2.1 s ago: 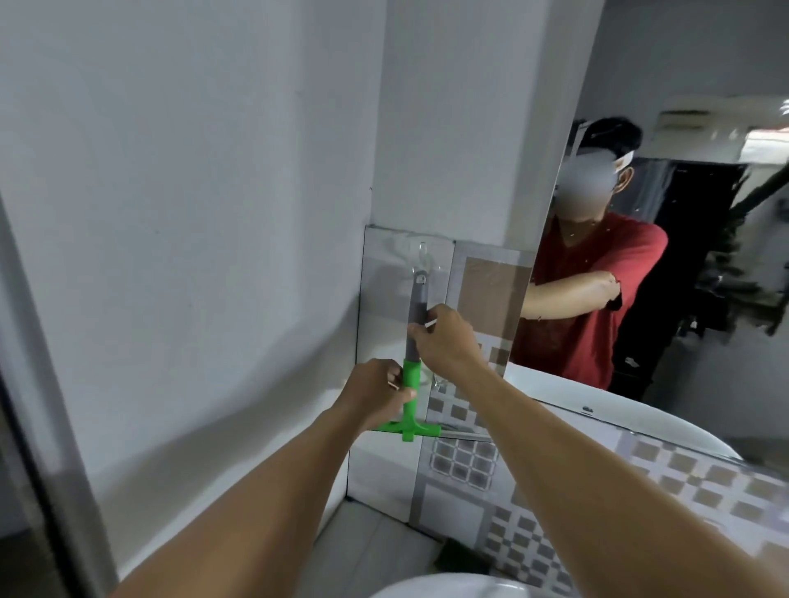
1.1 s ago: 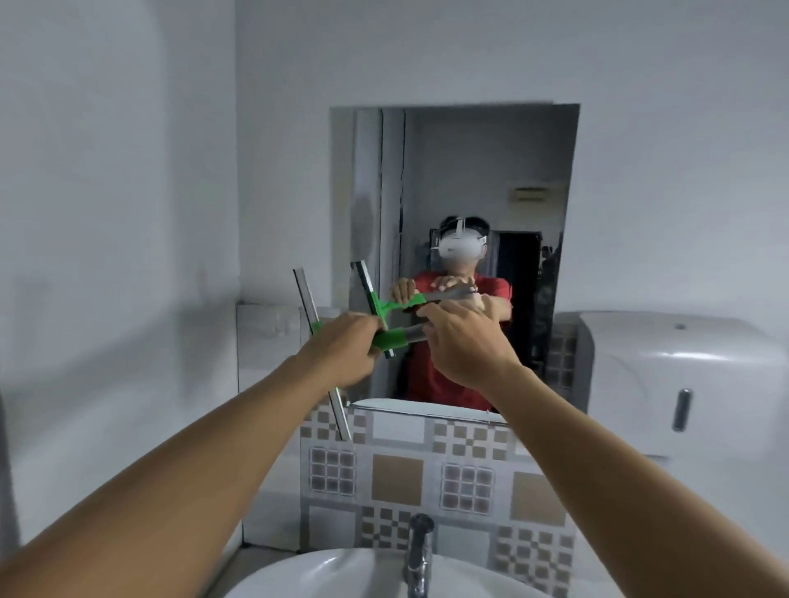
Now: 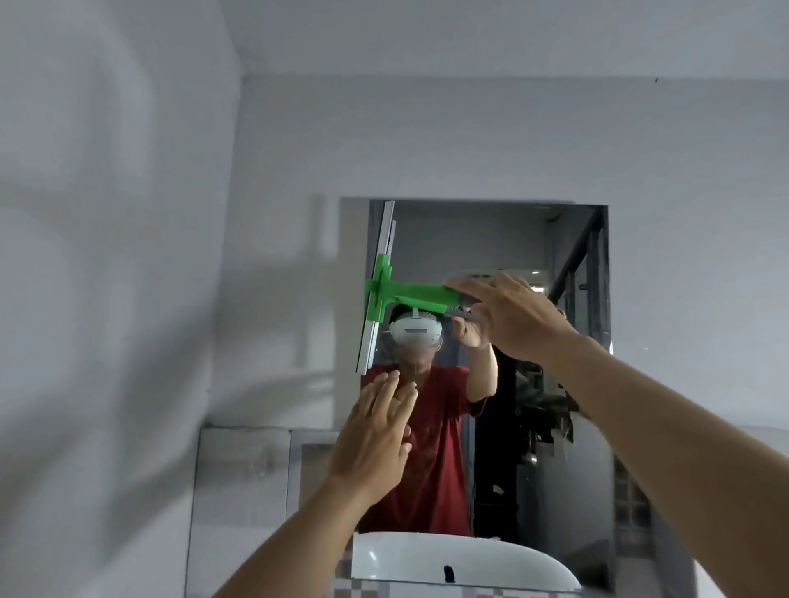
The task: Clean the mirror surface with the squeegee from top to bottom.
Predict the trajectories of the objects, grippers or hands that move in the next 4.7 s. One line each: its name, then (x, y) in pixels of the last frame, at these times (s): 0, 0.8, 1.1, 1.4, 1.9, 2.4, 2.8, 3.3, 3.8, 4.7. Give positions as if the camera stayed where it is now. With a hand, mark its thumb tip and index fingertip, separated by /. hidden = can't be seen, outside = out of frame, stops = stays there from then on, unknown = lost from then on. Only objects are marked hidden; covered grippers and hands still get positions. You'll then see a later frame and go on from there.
green and grey squeegee: (429, 297) (484, 277) (548, 277) (586, 291) (565, 355) (462, 367) (459, 379) (561, 376) (570, 475) (436, 402)
left hand: (410, 439)/(413, 381) (399, 440)/(411, 383) (394, 447)/(409, 388) (391, 450)/(407, 389) (392, 475)/(401, 419) (390, 490)/(398, 432) (388, 507)/(391, 452) (380, 511)/(388, 457) (383, 531)/(388, 468) (363, 553)/(383, 495)
right hand: (477, 307)/(446, 274) (532, 292)/(501, 259) (598, 305)/(571, 267) (625, 343)/(608, 295) (558, 420)/(585, 359) (452, 417)/(486, 373) (498, 439)/(481, 374) (622, 432)/(585, 365) (565, 558)/(592, 485) (465, 469)/(455, 399)

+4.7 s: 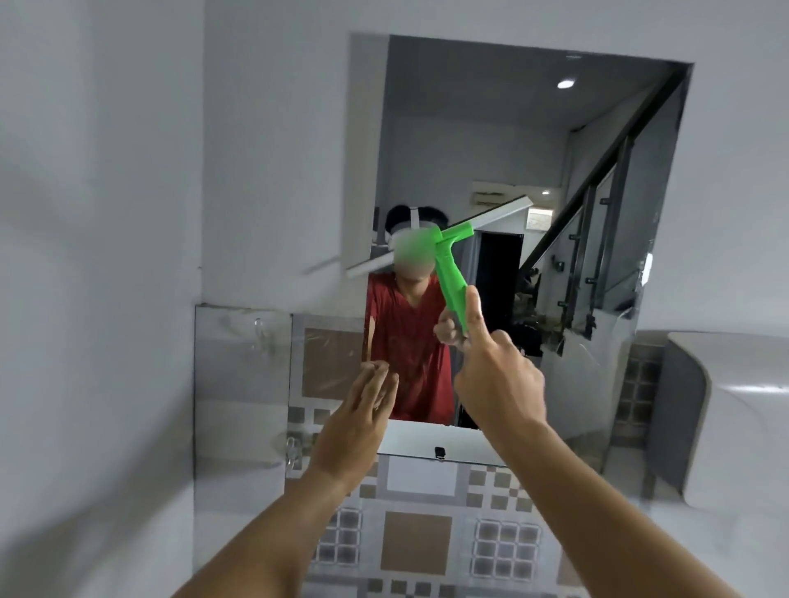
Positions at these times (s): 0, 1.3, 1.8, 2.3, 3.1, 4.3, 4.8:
green and grey squeegee: (454, 287) (584, 349) (545, 425) (412, 384) (497, 441) (555, 521) (560, 564)
left hand: (363, 430)/(385, 380) (420, 273)/(436, 220) (418, 272)/(436, 218) (407, 262)/(432, 212) (420, 278)/(430, 229) (447, 400)/(464, 338) (450, 400)/(463, 338)
right hand: (477, 357)/(475, 285) (615, 413)/(614, 342) (526, 491)/(568, 436) (405, 459)/(436, 398) (565, 493)/(517, 430) outside/(578, 529) outside/(585, 572)

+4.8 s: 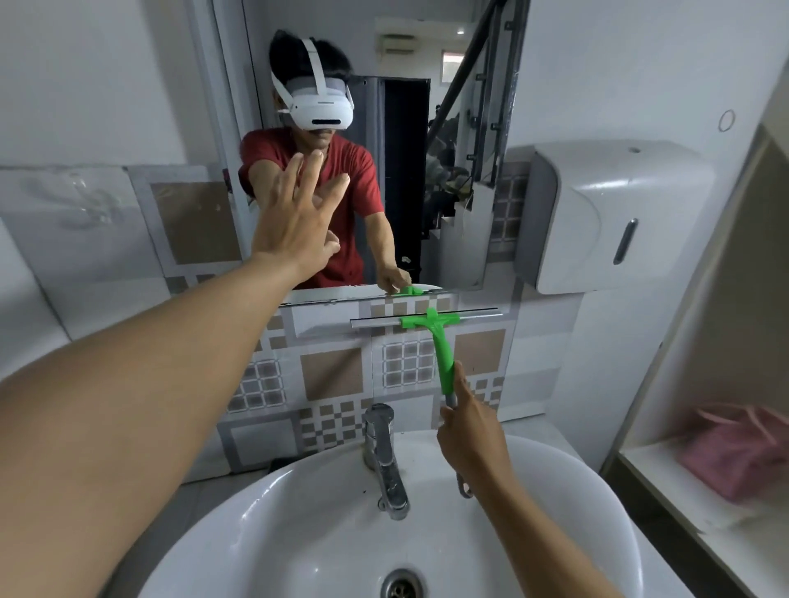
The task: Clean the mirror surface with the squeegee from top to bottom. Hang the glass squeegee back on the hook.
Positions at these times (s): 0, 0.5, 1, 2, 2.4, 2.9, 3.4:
green and grey squeegee: (444, 356) (491, 384) (513, 405) (238, 400) (174, 367) (140, 340) (134, 329)
left hand: (338, 242)/(340, 174) (424, 349)/(441, 306) (472, 426)/(498, 418) (247, 354)/(245, 321) (172, 315)/(163, 284) (126, 278)/(109, 247) (114, 279)/(99, 241)
right hand: (452, 414)/(462, 357) (541, 425)/(531, 407) (566, 412)/(545, 388) (262, 278)/(245, 202) (176, 267)/(152, 208) (136, 257)/(106, 208) (128, 260)/(100, 213)

